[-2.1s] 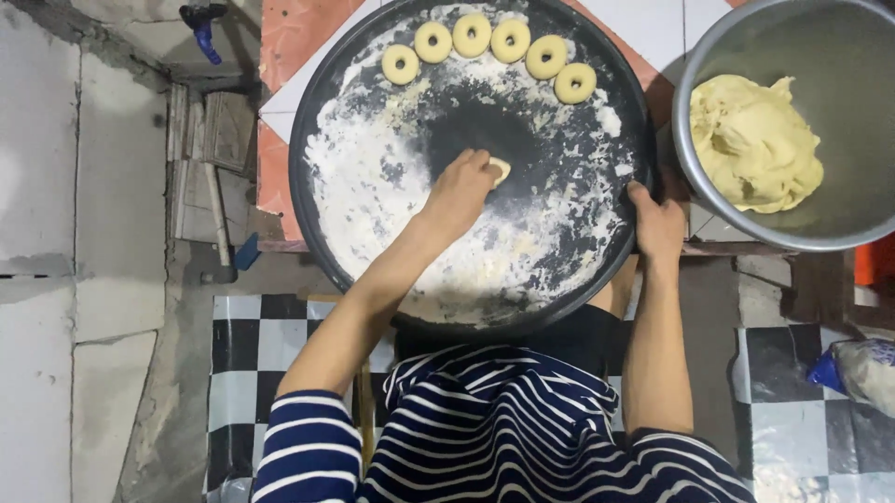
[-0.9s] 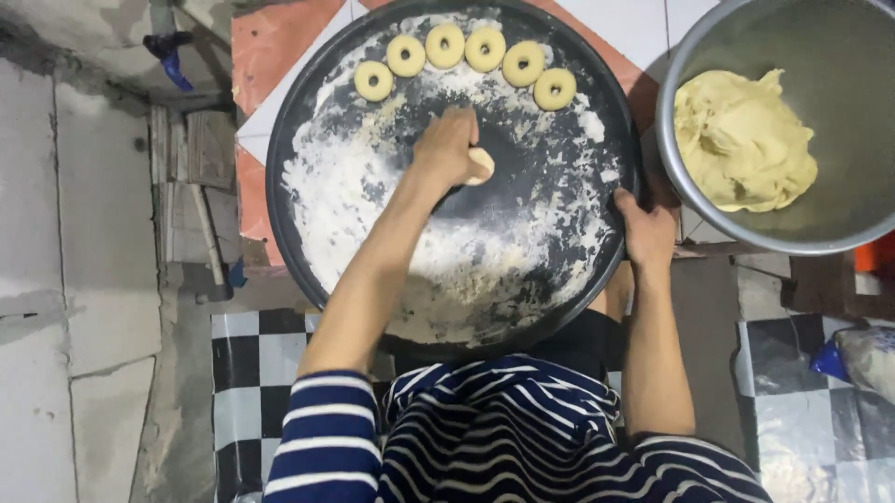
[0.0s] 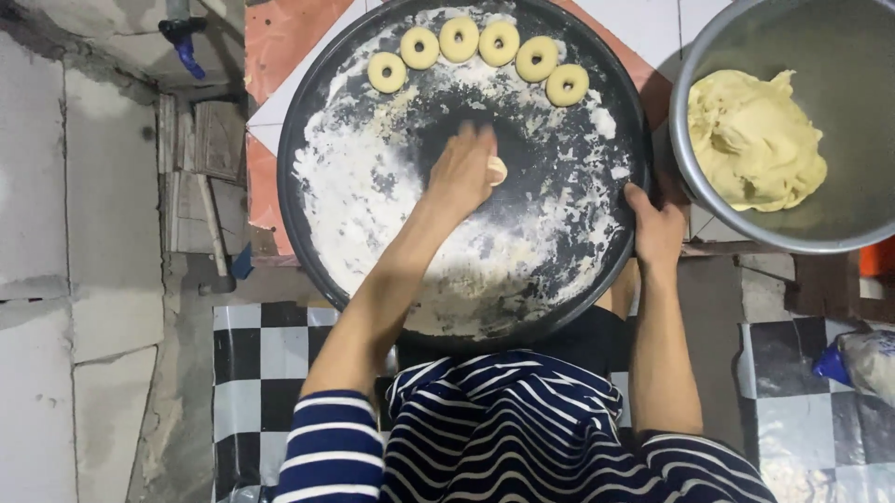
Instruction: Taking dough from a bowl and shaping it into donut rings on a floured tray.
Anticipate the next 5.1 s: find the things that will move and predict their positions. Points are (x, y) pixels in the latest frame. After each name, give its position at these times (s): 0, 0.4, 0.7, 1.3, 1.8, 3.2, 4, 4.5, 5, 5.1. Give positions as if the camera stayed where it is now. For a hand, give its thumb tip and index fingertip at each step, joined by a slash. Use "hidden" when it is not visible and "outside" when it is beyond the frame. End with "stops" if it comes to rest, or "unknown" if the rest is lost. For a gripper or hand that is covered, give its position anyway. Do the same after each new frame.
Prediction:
small pale dough ball: (495, 170) (509, 151) (501, 175) (510, 148) (491, 173) (504, 143) (504, 144) (504, 145) (474, 161) (465, 169)
left hand: (499, 177)/(490, 158) (513, 133)/(505, 136) (486, 187)/(494, 181) (500, 150)/(502, 143) (491, 186)/(474, 156) (512, 171)/(495, 149) (500, 155)/(495, 157) (490, 136)/(492, 117) (469, 175)/(465, 169) (459, 184)/(451, 187)

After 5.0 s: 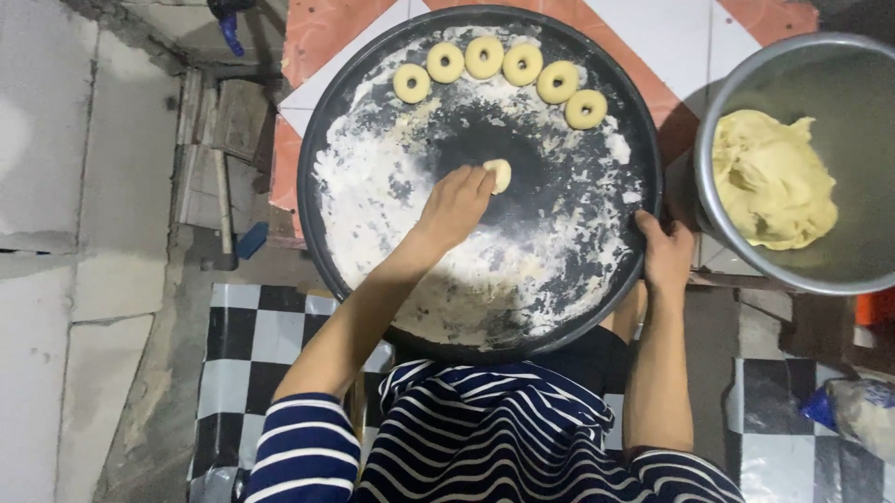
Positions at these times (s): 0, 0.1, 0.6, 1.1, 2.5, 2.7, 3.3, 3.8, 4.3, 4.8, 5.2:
left hand: (490, 188)/(487, 181) (479, 196)/(471, 198) (498, 182)/(480, 126) (503, 187)/(492, 167) (435, 186)/(491, 132) (407, 186)/(420, 117) (320, 170)/(289, 154) (308, 190)/(292, 143) (316, 182)/(298, 142) stops
right hand: (640, 212)/(649, 219) (642, 209)/(649, 213) (639, 208)/(647, 209) (640, 209)/(669, 211) (467, 180)/(466, 126) (454, 181)/(444, 138) (435, 148)/(432, 102) (438, 124)/(439, 68) (403, 133)/(412, 85) (384, 165)/(386, 111) (419, 210)/(411, 156)

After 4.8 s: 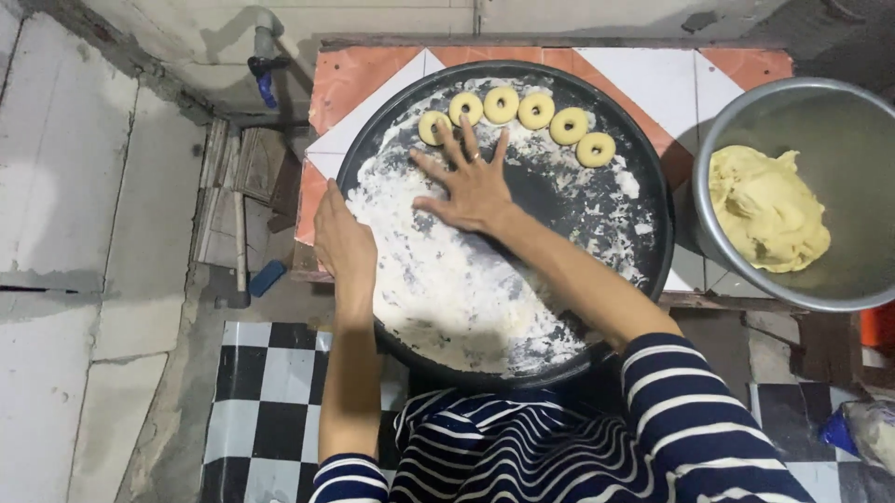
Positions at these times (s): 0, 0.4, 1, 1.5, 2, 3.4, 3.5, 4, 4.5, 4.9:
left hand: (345, 219)/(331, 182) (345, 215)/(332, 178) (347, 214)/(331, 175) (346, 204)/(332, 180) (340, 222)/(330, 184) (518, 184)/(504, 139) (539, 175)/(517, 136) (569, 192)/(537, 130) (591, 196)/(558, 129) (618, 243)/(592, 172)
right hand: (408, 202)/(409, 154) (440, 244)/(432, 193) (465, 222)/(457, 173) (476, 201)/(476, 153) (458, 188)/(460, 132) (638, 256)/(646, 252) stops

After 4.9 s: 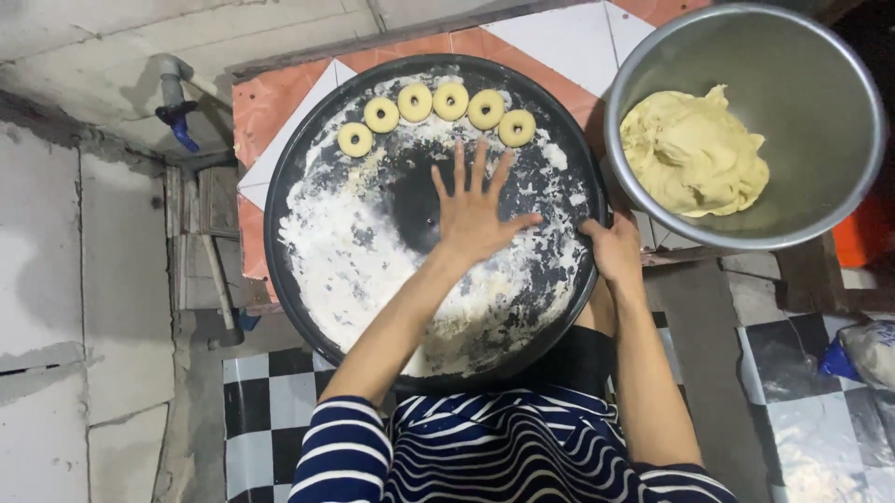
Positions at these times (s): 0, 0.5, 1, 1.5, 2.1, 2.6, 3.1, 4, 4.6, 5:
left hand: (545, 216)/(511, 148) (530, 194)/(495, 132) (496, 174)/(449, 120) (486, 171)/(444, 119) (479, 159)/(440, 111) (493, 152)/(446, 108) (530, 166)/(489, 105) (522, 229)/(477, 152) (532, 222)/(493, 148) (484, 196)/(429, 131)
right hand: (575, 230)/(583, 219) (568, 230)/(583, 219) (575, 230)/(588, 221) (583, 230)/(587, 217) (575, 229)/(581, 216) (583, 227)/(581, 220) (584, 226)/(582, 216) (578, 224)/(586, 200) (585, 225)/(583, 213) (585, 227)/(583, 211)

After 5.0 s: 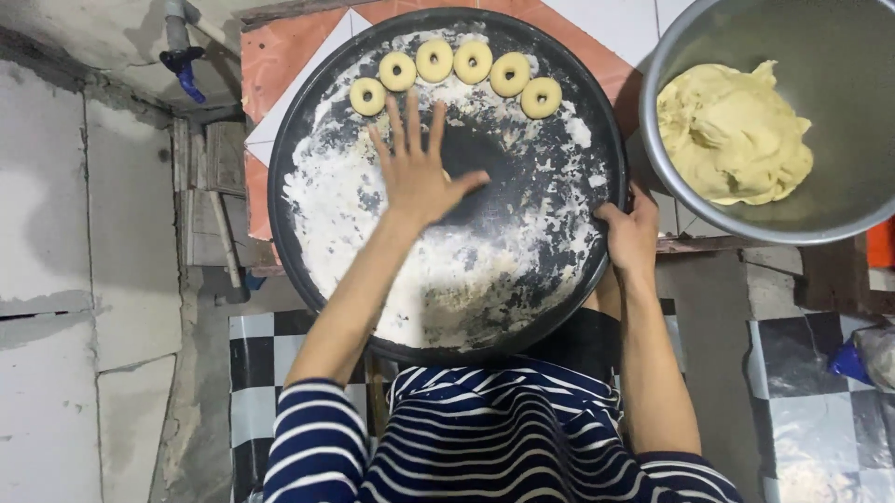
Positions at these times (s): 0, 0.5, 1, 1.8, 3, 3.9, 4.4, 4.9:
small pale dough ball: (445, 176) (459, 168) (465, 171) hidden hidden (452, 278) (451, 295) (449, 314)
left hand: (494, 172)/(440, 98) (496, 154)/(472, 100) (476, 183)/(476, 153) (461, 234)/(478, 175) (379, 218)/(439, 158) (423, 276)/(421, 178) (326, 258)/(403, 176) (377, 265)/(435, 218)
right hand: (599, 211)/(598, 194) (590, 211)/(603, 182) (610, 209)/(629, 193) (461, 209)/(478, 119) (399, 288)/(416, 189) (405, 279)/(429, 179) (372, 387)/(361, 314) (396, 335)/(424, 241)

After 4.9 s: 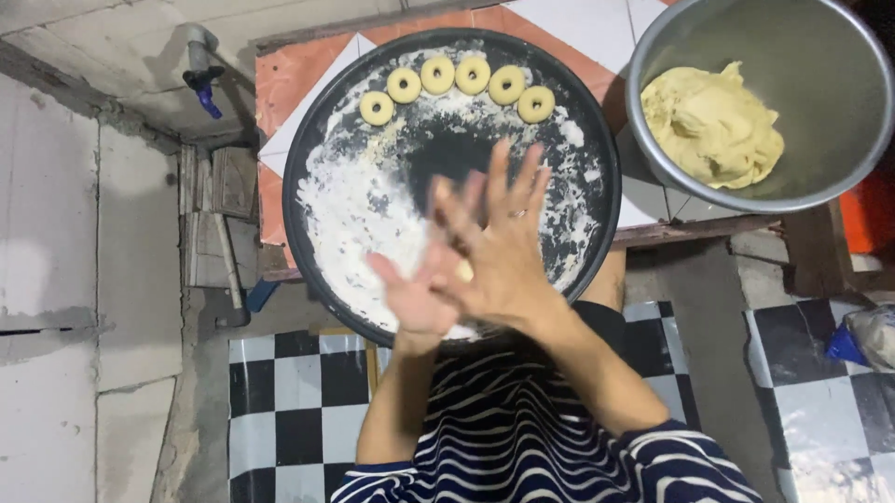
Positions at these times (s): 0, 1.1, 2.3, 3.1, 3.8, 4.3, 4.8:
left hand: (393, 236)/(447, 188) (362, 243)/(427, 182) (355, 261)/(430, 191) (416, 232)/(451, 187) (391, 215)/(408, 169) (353, 243)/(430, 177) (375, 301)/(379, 218)
right hand: (417, 286)/(443, 191) (417, 286)/(428, 203) (394, 327)/(376, 240) (403, 286)/(404, 195) (377, 346)/(365, 255) (411, 268)/(420, 173) (444, 232)/(453, 113)

